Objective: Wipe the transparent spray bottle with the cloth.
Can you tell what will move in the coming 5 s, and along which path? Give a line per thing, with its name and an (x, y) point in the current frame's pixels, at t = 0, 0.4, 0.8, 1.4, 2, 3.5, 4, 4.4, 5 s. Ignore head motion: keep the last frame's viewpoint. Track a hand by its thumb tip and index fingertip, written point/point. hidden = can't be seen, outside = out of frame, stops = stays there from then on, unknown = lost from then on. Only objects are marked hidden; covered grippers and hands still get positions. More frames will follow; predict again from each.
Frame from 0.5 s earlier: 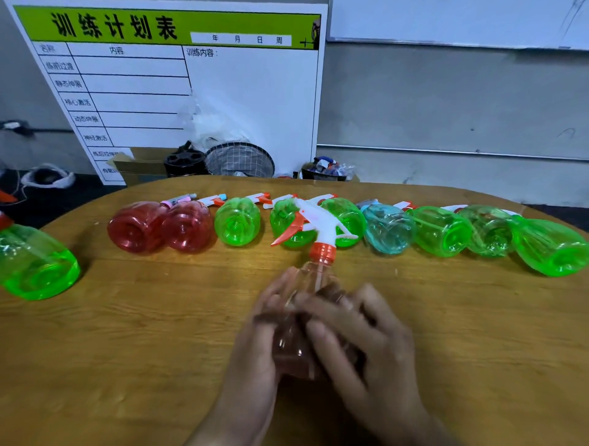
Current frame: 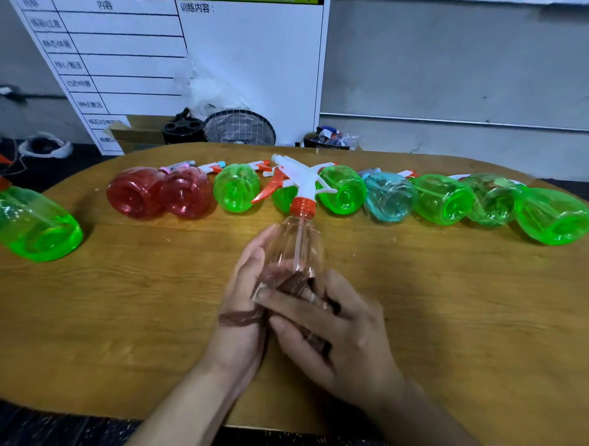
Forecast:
transparent pinkish spray bottle: hidden hidden (313, 274) (332, 273) (340, 279) (344, 281) (342, 280) (349, 284) (359, 299)
brown cloth: (340, 269) (352, 267) (353, 266) (378, 236) (395, 232) (393, 237) (401, 244) (416, 226) (417, 240)

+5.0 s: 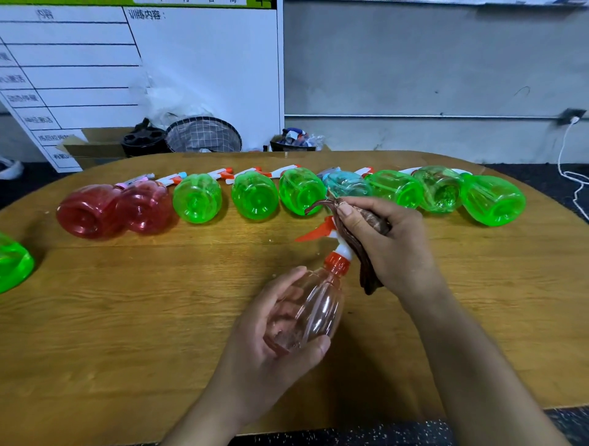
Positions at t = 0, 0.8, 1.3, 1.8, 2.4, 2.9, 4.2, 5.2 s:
transparent pinkish spray bottle: (317, 297) (304, 286) (265, 259) (255, 256) (269, 260) (288, 281) (294, 286) (296, 285)
brown cloth: (366, 235) (365, 248) (325, 275) (313, 281) (315, 279) (325, 250) (353, 237) (351, 233)
left hand: (328, 350)/(304, 273) (320, 336)/(291, 265) (275, 285)/(251, 236) (264, 277)/(236, 229) (261, 272)/(249, 236) (305, 328)/(281, 264) (313, 335)/(284, 262) (317, 336)/(285, 263)
right hand: (343, 210)/(338, 202) (340, 219)/(335, 219) (318, 240)/(307, 241) (305, 247)/(293, 237) (307, 245)/(296, 236) (306, 239)/(304, 221) (336, 223)/(338, 208) (332, 219)/(333, 205)

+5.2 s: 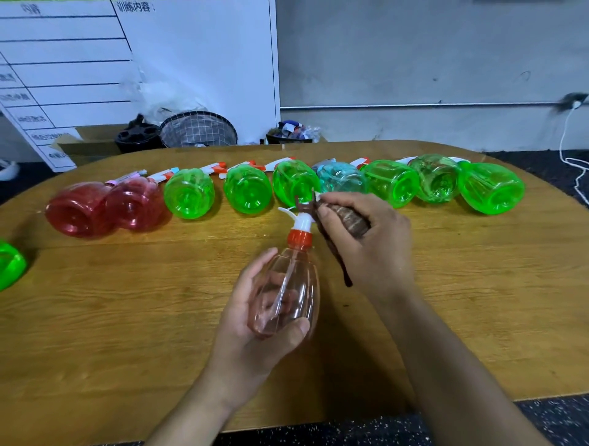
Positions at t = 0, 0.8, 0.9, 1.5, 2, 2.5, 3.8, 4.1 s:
transparent pinkish spray bottle: (289, 279) (272, 274) (278, 277) (284, 278) (283, 278) (220, 245) (225, 252) (209, 251)
brown cloth: (344, 224) (347, 233) (347, 223) (361, 230) (355, 230) (294, 259) (223, 283) (271, 271)
left hand: (310, 330)/(277, 257) (297, 319)/(260, 246) (297, 323)/(266, 250) (300, 327)/(271, 252) (302, 330)/(273, 253) (239, 282)/(204, 214) (231, 274)/(210, 226) (244, 280)/(182, 211)
right hand: (324, 211)/(325, 196) (325, 225)/(324, 223) (330, 209)/(329, 197) (354, 196)/(351, 193) (351, 199)/(347, 194) (273, 234)/(264, 227) (209, 290)/(206, 269) (251, 266)/(247, 251)

